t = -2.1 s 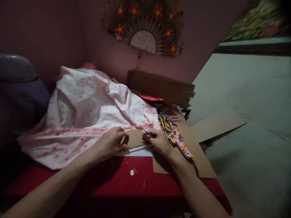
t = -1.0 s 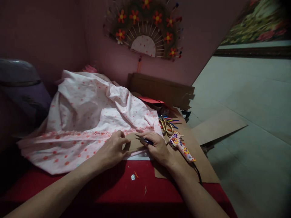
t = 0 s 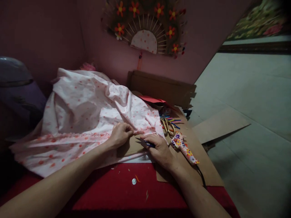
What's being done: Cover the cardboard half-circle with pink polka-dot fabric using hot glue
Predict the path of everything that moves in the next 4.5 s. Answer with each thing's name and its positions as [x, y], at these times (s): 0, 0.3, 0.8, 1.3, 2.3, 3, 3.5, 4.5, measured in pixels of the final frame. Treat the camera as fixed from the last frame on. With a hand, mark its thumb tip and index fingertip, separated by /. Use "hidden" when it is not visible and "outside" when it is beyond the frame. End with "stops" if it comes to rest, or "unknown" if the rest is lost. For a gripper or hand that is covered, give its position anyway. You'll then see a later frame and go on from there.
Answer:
cardboard half-circle: [133, 147] [133, 147] [136, 146] [143, 143] [145, 142] [156, 141] stops
dark blue thread snips: [146, 143] [146, 143] [146, 141] [176, 130] [165, 129] [171, 126] [173, 126] [173, 128]
left hand: [132, 131]/[133, 134] [132, 133]/[134, 135] [134, 134]/[136, 137] [140, 150]/[141, 153] [141, 148]/[144, 139] [151, 146]/[154, 141] [151, 147]/[153, 141] [151, 147]/[152, 143]
right hand: [145, 144]/[139, 140] [144, 144]/[139, 142] [144, 142]/[139, 141] [166, 126]/[163, 129] [161, 135]/[162, 132] [168, 132]/[166, 130] stops

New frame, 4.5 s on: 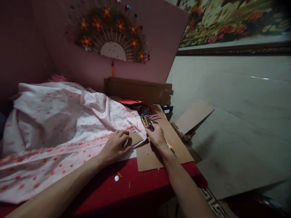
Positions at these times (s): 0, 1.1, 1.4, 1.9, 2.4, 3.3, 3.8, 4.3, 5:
cardboard half-circle: [133, 139] [131, 138] [130, 138] [129, 139] [126, 139] [123, 141] [127, 138] stops
dark blue thread snips: [150, 124] [152, 124] [138, 123] [135, 124] [135, 125] [133, 128] [133, 128] [147, 118] [138, 133]
left hand: [131, 145]/[132, 141] [128, 142]/[128, 142] [127, 142]/[128, 143] [124, 141]/[127, 143] [118, 136]/[121, 135] [112, 133]/[114, 134] [127, 144]/[124, 142] [127, 147]/[124, 142] [127, 143]/[124, 141]
right hand: [146, 128]/[145, 129] [150, 125]/[147, 127] [135, 127]/[136, 129] [132, 127]/[134, 129] [133, 126]/[133, 128] [136, 129]/[135, 128] [136, 129]/[135, 129] [141, 116]/[140, 123] [132, 132]/[134, 139]

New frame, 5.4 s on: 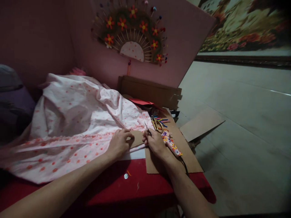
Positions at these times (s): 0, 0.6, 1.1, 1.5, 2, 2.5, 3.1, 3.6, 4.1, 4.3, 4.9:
dark blue thread snips: [148, 131] [151, 129] [151, 129] [151, 129] [144, 134] [144, 135] [163, 127] [164, 136] stops
left hand: [131, 139]/[134, 139] [131, 141]/[132, 143] [134, 144]/[131, 143] [129, 131]/[129, 130] [130, 129]/[129, 130] [130, 130]/[131, 130] [136, 146]/[137, 149] [136, 145]/[136, 148] [136, 144]/[135, 145] [136, 145]/[134, 147] [137, 146]/[135, 148]
right hand: [144, 131]/[143, 136] [146, 128]/[145, 135] [146, 129]/[144, 135] [147, 128]/[145, 135] [139, 134]/[137, 139] [140, 134]/[137, 139] [157, 125]/[153, 130] [154, 139]/[156, 144] [154, 140]/[155, 143] [153, 140]/[153, 145] [153, 140]/[155, 141]

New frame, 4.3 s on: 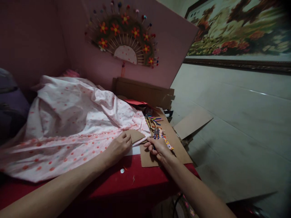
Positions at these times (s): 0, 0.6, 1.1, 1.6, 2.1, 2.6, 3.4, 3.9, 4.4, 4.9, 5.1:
pink polka-dot fabric: [76, 124] [78, 124] [78, 123] [78, 124] [78, 124] [80, 124] stops
dark blue thread snips: [156, 134] [156, 133] [155, 132] [153, 131] [152, 131] [157, 129] [159, 130] [160, 130] [162, 133] stops
left hand: [132, 143]/[129, 145] [132, 144]/[130, 145] [130, 144]/[130, 143] [130, 144]/[132, 145] [131, 144]/[131, 144] [149, 150]/[148, 151] [137, 145]/[134, 137] [138, 145]/[134, 140] [136, 139]/[136, 136] [134, 140]/[130, 136] [134, 140]/[132, 138]
right hand: [147, 138]/[147, 141] [147, 138]/[149, 138] [147, 136]/[146, 138] [145, 134]/[146, 137] [142, 137]/[145, 135] [145, 134]/[149, 133] [149, 136]/[150, 134] [149, 135]/[151, 135] [149, 138]/[152, 137] [150, 138]/[151, 138] [149, 139]/[151, 140]

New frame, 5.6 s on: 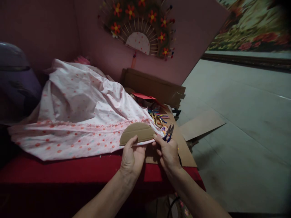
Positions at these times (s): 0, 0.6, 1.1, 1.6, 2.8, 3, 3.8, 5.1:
cardboard half-circle: [137, 133] [137, 133] [134, 133] [127, 133] [118, 137] [117, 137] [115, 138] [112, 138]
dark blue thread snips: [169, 134] [169, 135] [169, 136] [165, 156] [149, 161] [149, 161] [147, 160] [145, 158]
left hand: [138, 135]/[135, 126] [138, 133]/[138, 126] [137, 132]/[138, 125] [130, 134]/[126, 124] [120, 138]/[118, 128] [120, 138]/[118, 128] [118, 139]/[117, 129] [113, 139]/[112, 127]
right hand: [154, 134]/[156, 138] [154, 134]/[156, 140] [157, 134]/[157, 139] [167, 147]/[155, 157] [151, 145]/[142, 158] [152, 145]/[143, 158] [147, 146]/[141, 160] [144, 145]/[136, 159]

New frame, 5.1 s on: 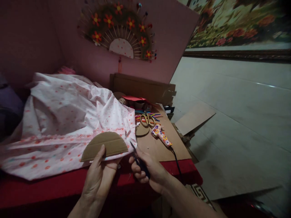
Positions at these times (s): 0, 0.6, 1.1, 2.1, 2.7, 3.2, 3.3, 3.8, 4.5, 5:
cardboard half-circle: [104, 145] [103, 145] [102, 145] [95, 124] [102, 118] stops
pink polka-dot fabric: [70, 124] [71, 124] [72, 124] [66, 122] [66, 120] stops
dark blue thread snips: [139, 159] [138, 159] [136, 155] [128, 141] [126, 130] [127, 133] stops
left hand: [106, 146]/[103, 134] [104, 146]/[102, 135] [105, 147]/[103, 136] [95, 126]/[92, 115] [104, 118]/[105, 110] [106, 120]/[108, 114] [106, 120]/[107, 114] [106, 121]/[106, 114] [107, 121]/[108, 114] [106, 120]/[106, 112]
right hand: [136, 146]/[131, 161] [137, 145]/[133, 160] [133, 143]/[129, 158] [127, 131]/[123, 144] [124, 119]/[125, 130] [126, 123]/[125, 133] [126, 122]/[125, 133] stops

